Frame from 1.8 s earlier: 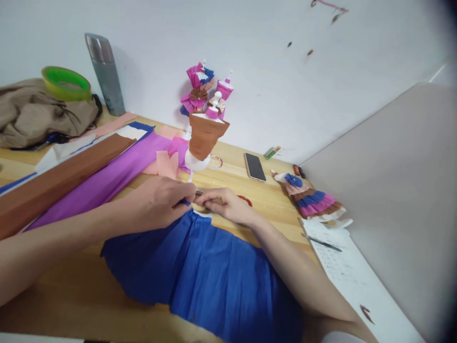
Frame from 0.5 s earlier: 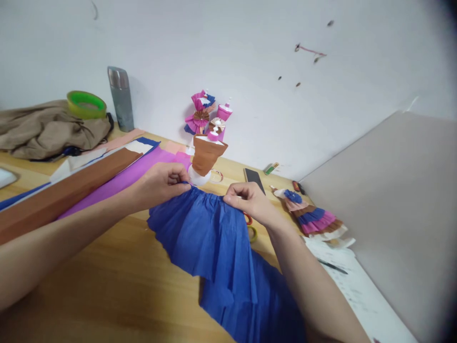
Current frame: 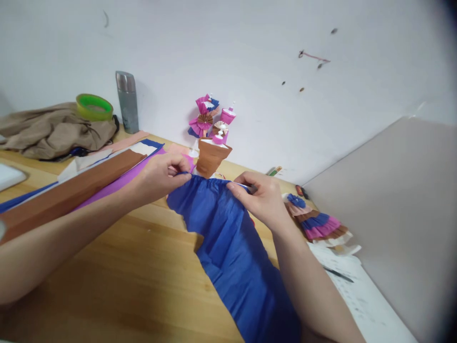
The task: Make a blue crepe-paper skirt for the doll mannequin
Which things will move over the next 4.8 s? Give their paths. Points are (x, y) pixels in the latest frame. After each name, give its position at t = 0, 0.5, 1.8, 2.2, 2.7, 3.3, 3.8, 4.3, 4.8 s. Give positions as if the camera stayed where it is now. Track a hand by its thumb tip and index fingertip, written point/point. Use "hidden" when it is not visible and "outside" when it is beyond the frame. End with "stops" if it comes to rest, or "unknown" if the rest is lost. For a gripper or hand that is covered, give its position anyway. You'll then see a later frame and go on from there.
blue pleated crepe-paper skirt: (230, 250) (228, 248) (225, 240) (225, 240) (223, 243) (225, 239) (224, 241) (220, 241) (219, 240)

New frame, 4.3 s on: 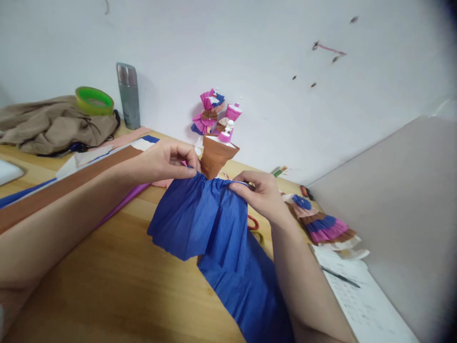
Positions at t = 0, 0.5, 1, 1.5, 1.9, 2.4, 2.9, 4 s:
blue pleated crepe-paper skirt: (225, 246) (225, 245) (225, 259) (228, 261) (231, 265) (228, 262) (227, 257) (216, 256)
doll mannequin with brown paper bodice: (216, 158) (216, 158) (225, 166) (223, 161) (229, 167) (224, 164) (221, 163) (209, 156)
left hand: (196, 178)/(191, 174) (195, 173)/(187, 171) (198, 187)/(193, 187) (206, 189)/(200, 188) (206, 191)/(202, 193) (197, 184)/(194, 189) (195, 186)/(192, 191) (190, 179)/(184, 183)
right hand: (227, 184)/(231, 191) (232, 187)/(235, 195) (223, 193)/(224, 196) (225, 195)/(228, 198) (231, 201)/(235, 206) (225, 196)/(223, 201) (239, 183)/(226, 185) (215, 207)/(207, 191)

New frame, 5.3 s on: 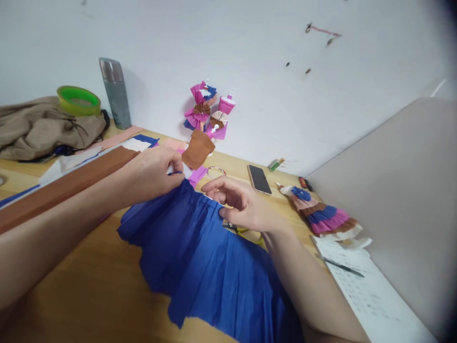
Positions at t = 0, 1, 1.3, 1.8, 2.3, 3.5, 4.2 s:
blue pleated crepe-paper skirt: (207, 259) (219, 262) (230, 259) (230, 258) (231, 259) (229, 259) (231, 262)
doll mannequin with brown paper bodice: (197, 152) (212, 160) (218, 163) (217, 154) (217, 155) (219, 157) (222, 160)
left hand: (179, 173)/(175, 178) (189, 185)/(187, 189) (195, 188)/(193, 192) (194, 182)/(191, 191) (197, 184)/(193, 192) (197, 172)/(189, 178) (198, 179)/(188, 186)
right hand: (218, 216)/(202, 194) (207, 202)/(206, 204) (215, 196)/(219, 204) (218, 187)/(220, 196) (217, 185)/(218, 191) (217, 180)/(220, 188) (218, 183)/(220, 192)

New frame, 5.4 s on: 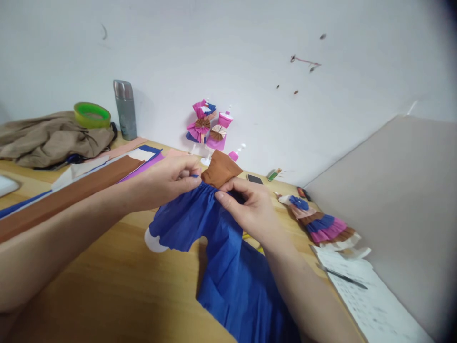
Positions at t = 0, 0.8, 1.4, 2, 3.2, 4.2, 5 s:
left hand: (200, 181)/(190, 183) (198, 180)/(191, 180) (204, 181)/(196, 179) (201, 180)/(196, 179) (199, 181)/(195, 179) (207, 182)/(205, 176) (209, 175)/(192, 183)

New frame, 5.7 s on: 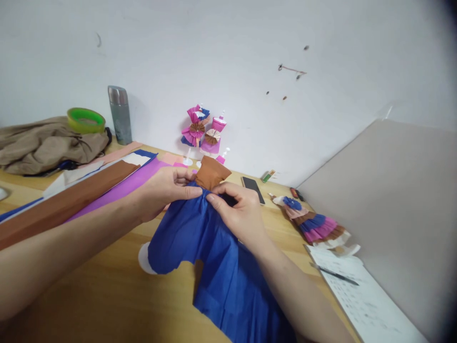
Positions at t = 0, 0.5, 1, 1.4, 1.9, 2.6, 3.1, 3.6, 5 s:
blue pleated crepe-paper skirt: (216, 259) (217, 260) (205, 266) (206, 269) (202, 264) (207, 259) (215, 266) (215, 268) (204, 270)
doll mannequin with brown paper bodice: (211, 174) (209, 171) (203, 173) (202, 176) (201, 173) (201, 171) (213, 189) (215, 190) (208, 180)
left hand: (210, 194)/(209, 186) (203, 193)/(202, 183) (196, 190)/(194, 189) (195, 193)/(185, 188) (192, 190)/(188, 188) (192, 191)/(196, 185) (199, 207)/(205, 199) (200, 203)/(208, 196) (200, 191)/(201, 200)
right hand: (209, 194)/(209, 201) (214, 197)/(202, 196) (213, 197)/(196, 196) (216, 193)/(196, 199) (202, 201)/(193, 191) (202, 202)/(204, 208) (206, 200)/(207, 205) (207, 203)/(211, 208) (200, 206)/(208, 210)

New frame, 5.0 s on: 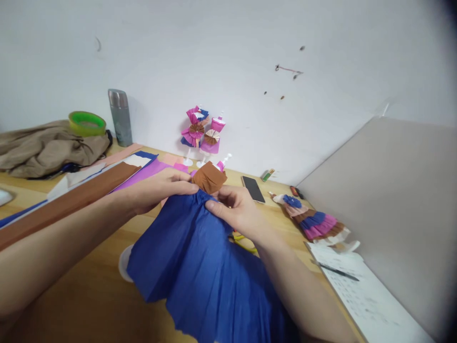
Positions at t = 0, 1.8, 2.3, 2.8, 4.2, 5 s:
blue pleated crepe-paper skirt: (206, 267) (213, 260) (208, 263) (206, 263) (216, 256) (216, 248)
doll mannequin with brown paper bodice: (208, 179) (211, 188) (210, 190) (207, 184) (199, 178) (196, 165)
left hand: (201, 190)/(202, 199) (198, 198)/(195, 209) unknown
right hand: (201, 204)/(208, 208) (203, 204)/(211, 213) (203, 205)/(207, 205) (200, 203)/(212, 209) (219, 190)/(215, 189) (214, 192)/(214, 193)

